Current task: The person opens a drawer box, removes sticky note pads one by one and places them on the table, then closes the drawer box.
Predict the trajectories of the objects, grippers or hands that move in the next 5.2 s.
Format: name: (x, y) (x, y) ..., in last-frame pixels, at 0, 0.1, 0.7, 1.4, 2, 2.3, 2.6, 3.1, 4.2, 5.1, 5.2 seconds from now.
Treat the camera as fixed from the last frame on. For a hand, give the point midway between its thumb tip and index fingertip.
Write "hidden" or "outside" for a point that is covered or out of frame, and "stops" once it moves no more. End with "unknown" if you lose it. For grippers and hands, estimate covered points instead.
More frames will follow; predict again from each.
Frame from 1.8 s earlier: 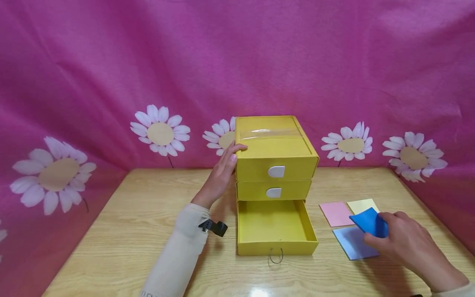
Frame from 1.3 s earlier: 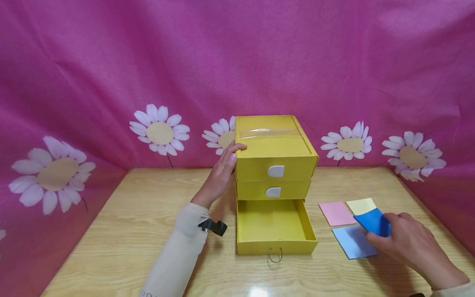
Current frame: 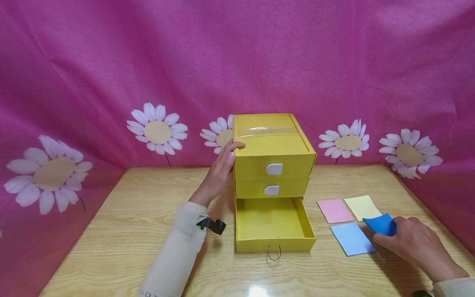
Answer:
right hand: (382, 229) (382, 230) (379, 234) (379, 237) (378, 237) (378, 237) (378, 236) (379, 233) (377, 231) (343, 219) (339, 218)

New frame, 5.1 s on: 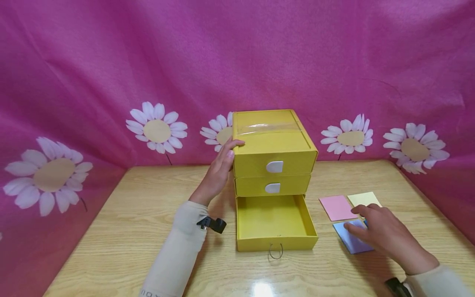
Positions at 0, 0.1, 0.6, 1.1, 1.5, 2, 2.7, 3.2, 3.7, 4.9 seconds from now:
right hand: (346, 217) (342, 216) (326, 214) (311, 212) (301, 214) (292, 221) (286, 231) (278, 248) (275, 255) (280, 255)

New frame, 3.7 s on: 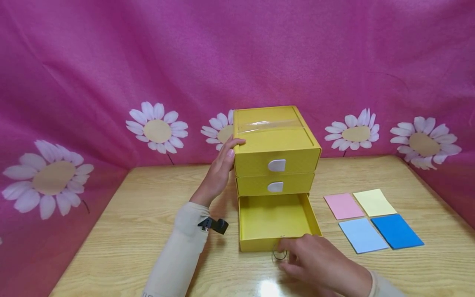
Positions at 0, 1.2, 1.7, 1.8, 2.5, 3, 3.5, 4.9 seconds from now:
yellow drawer with wire loop handle: (278, 224) (279, 225) (279, 223) (279, 224) (278, 220) (277, 216) (276, 212) (274, 206)
right hand: (279, 256) (284, 256) (282, 252) (282, 251) (282, 243) (283, 238) (281, 230) (277, 217)

